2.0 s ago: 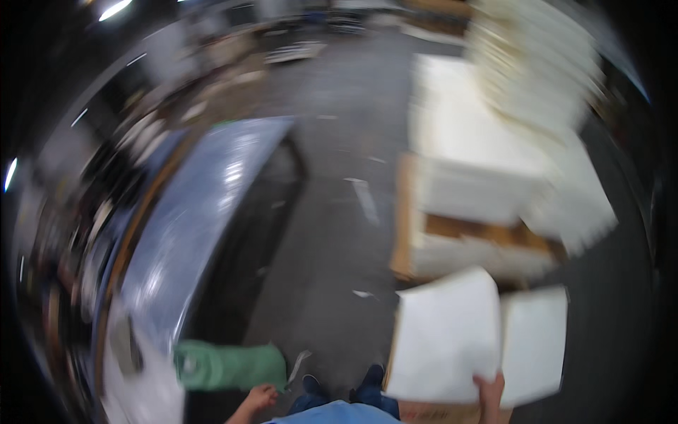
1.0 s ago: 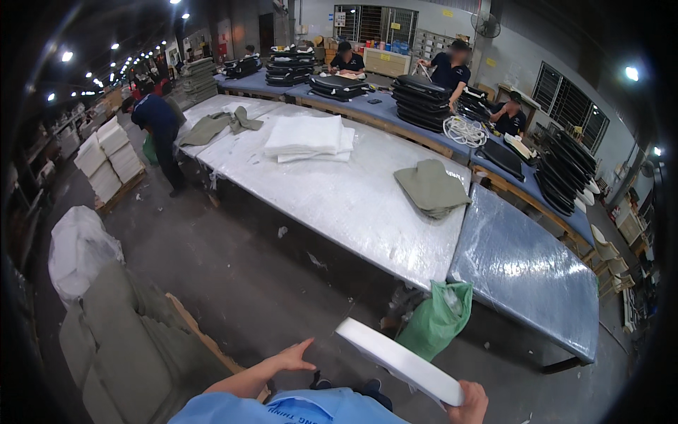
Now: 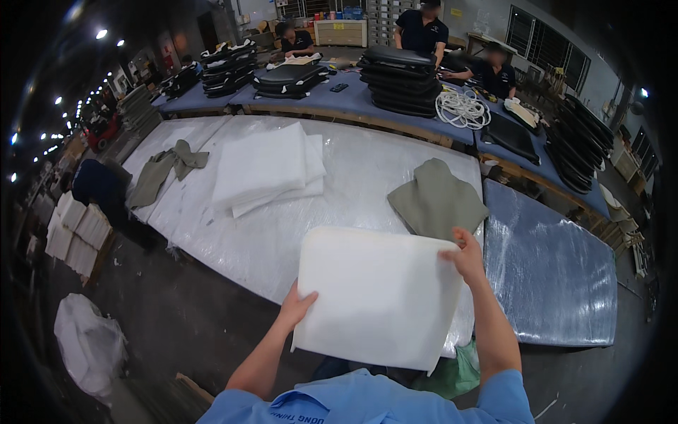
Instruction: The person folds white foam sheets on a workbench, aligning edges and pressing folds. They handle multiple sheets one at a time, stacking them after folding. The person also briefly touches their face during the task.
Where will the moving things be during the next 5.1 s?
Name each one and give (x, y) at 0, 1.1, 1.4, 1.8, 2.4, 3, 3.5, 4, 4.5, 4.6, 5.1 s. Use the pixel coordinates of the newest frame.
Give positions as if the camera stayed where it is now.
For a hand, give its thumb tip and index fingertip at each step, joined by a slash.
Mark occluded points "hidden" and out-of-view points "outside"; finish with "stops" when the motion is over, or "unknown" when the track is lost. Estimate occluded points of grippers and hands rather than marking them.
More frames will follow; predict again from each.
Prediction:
white foam cushion pad: (376, 297) (363, 282) stops
white fiber batting piece: hidden hidden hidden (489, 354) (473, 342) (447, 328) (448, 326) (438, 325) (442, 327) (430, 321) (377, 278)
left hand: (317, 292)/(309, 278) (306, 290)/(304, 282) (299, 319)/(290, 305) (329, 369)/(324, 354) (470, 343)/(467, 337) (442, 330)/(439, 323) (444, 332)/(442, 328) (440, 330)/(437, 333) (419, 343)/(419, 349) (397, 339)/(403, 335) (365, 285)/(361, 280)
right hand: (445, 251)/(456, 233) (424, 328)/(427, 329) (481, 354)/(481, 357) (492, 358)/(491, 357) (490, 346)/(491, 343) (472, 342)/(473, 327) (454, 317)/(453, 305) (442, 316)/(437, 314) (446, 301)/(446, 302) (446, 294)/(443, 296) (388, 271)/(382, 274)

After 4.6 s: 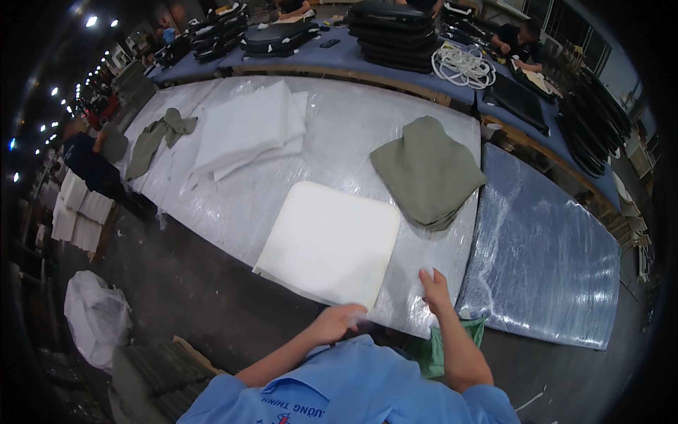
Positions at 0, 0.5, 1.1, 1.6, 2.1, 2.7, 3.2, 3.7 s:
white fiber batting piece: (397, 299) (338, 247) (322, 234) (319, 233) (324, 243) (314, 219) stops
left hand: (356, 316)/(364, 312) (324, 255)/(322, 248) (315, 241)/(312, 237) (313, 236)/(306, 244) (301, 248)/(308, 242) (311, 220)/(313, 226) (303, 212)/(308, 213) (305, 221)/(309, 225)
right hand: (420, 271)/(417, 271) (350, 240)/(345, 243) (328, 229)/(327, 233) (320, 233)/(324, 236) (355, 215)/(344, 223) (321, 231)/(319, 234) (306, 230)/(312, 212) (313, 211)/(319, 209)

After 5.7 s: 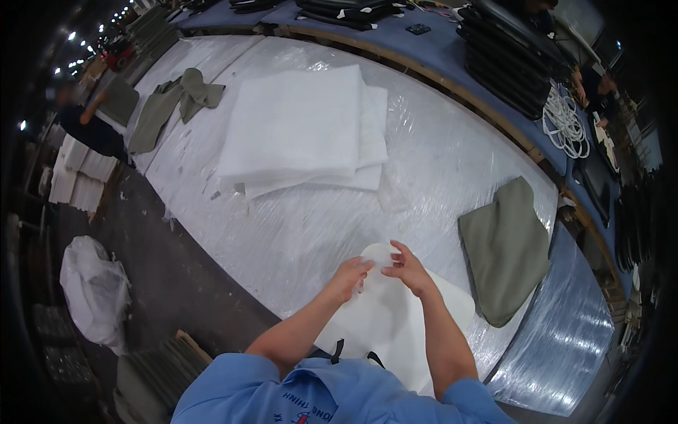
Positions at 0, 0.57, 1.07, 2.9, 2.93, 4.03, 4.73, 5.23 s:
left hand: (375, 266)/(372, 263) (376, 259)/(373, 258) (383, 247)/(379, 243) (346, 244)/(348, 245) (348, 244)/(350, 245) (334, 228)/(335, 226) (338, 248)/(338, 242) (337, 257)/(334, 261)
right hand: (382, 263)/(383, 251) (381, 276)/(383, 280) (389, 267)/(394, 269) (377, 269)/(385, 245) (378, 269)/(385, 245) unknown

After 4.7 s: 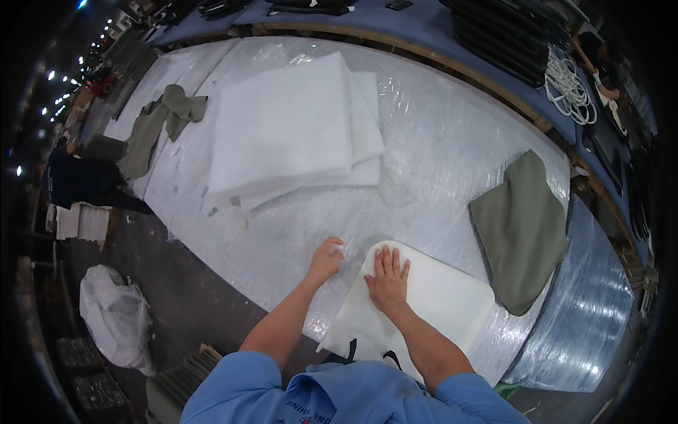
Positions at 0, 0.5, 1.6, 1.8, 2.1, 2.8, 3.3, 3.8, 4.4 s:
white fiber batting piece: hidden hidden hidden hidden hidden (493, 380) (497, 396) (494, 408) (482, 414)
left hand: (341, 251)/(340, 245) (341, 261)/(339, 265) (427, 361)/(435, 328) (415, 361)/(419, 333) (410, 370)/(414, 340) (411, 370)/(415, 341) (474, 393)/(481, 377) (495, 405)/(493, 404) (485, 406)/(483, 398)
right hand: (366, 277)/(379, 250) (360, 286)/(370, 259) (465, 375)/(473, 373) (493, 394)/(495, 392) (473, 387)/(471, 385) (493, 384)/(492, 382) (502, 399)/(499, 395) (497, 408)/(507, 398) (490, 415)/(494, 413)

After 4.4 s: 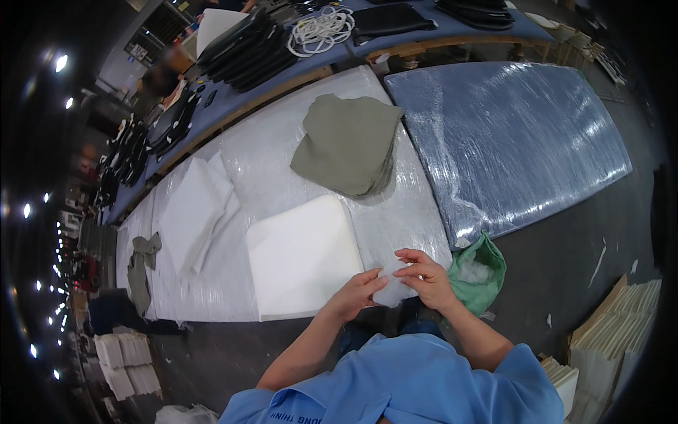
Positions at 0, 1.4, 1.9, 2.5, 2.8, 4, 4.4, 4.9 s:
white fiber batting piece: (393, 285) (384, 292) (461, 272) hidden hidden hidden hidden hidden
white fiber batting piece: hidden hidden hidden hidden (461, 272) (431, 275) (419, 266) (399, 273)
left hand: (381, 275)/(391, 273) (388, 294)/(392, 285) (374, 309)/(374, 304) (354, 314)/(353, 312) (357, 317)/(357, 315) (425, 272)/(424, 270) (400, 254)/(406, 258) (375, 250)/(386, 251)
right hand: (403, 280)/(397, 275) (382, 273)/(383, 274) (467, 265)/(473, 259) (479, 267)/(478, 265) (465, 266)/(470, 263) (448, 268)/(449, 267) (422, 275)/(420, 266) (405, 285)/(403, 282)

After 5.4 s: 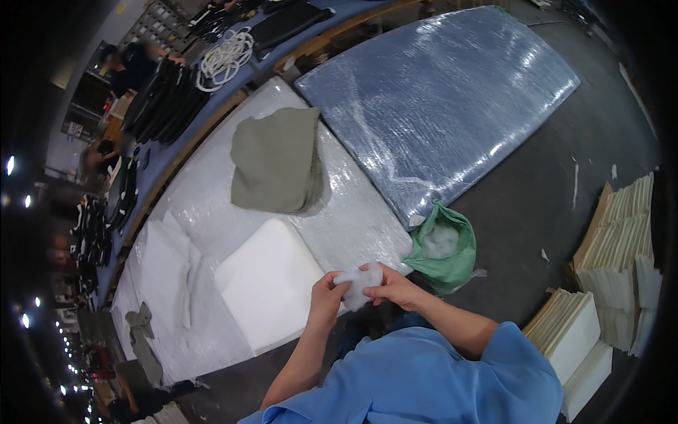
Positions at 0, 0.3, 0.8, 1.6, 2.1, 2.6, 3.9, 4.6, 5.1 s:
white fiber batting piece: (358, 285) (386, 295) hidden hidden hidden hidden hidden hidden hidden
white fiber batting piece: hidden hidden hidden (444, 233) (394, 274) (341, 273) (278, 235) (281, 224) (282, 228)
left hand: (349, 283)/(347, 274) (366, 291)/(361, 277) (338, 322)/(336, 317) (340, 315)/(338, 309) (386, 268)/(388, 263) (325, 270)/(331, 267) (278, 254)/(272, 241) (289, 240)/(284, 222) (300, 254)/(289, 236)
right hand: (364, 292)/(360, 273) (390, 286)/(387, 279) (439, 249)/(437, 237) (449, 230)/(445, 229) (411, 267)/(406, 266) (350, 261)/(349, 261) (291, 239)/(282, 227) (287, 229)/(284, 213) (268, 217)/(278, 221)

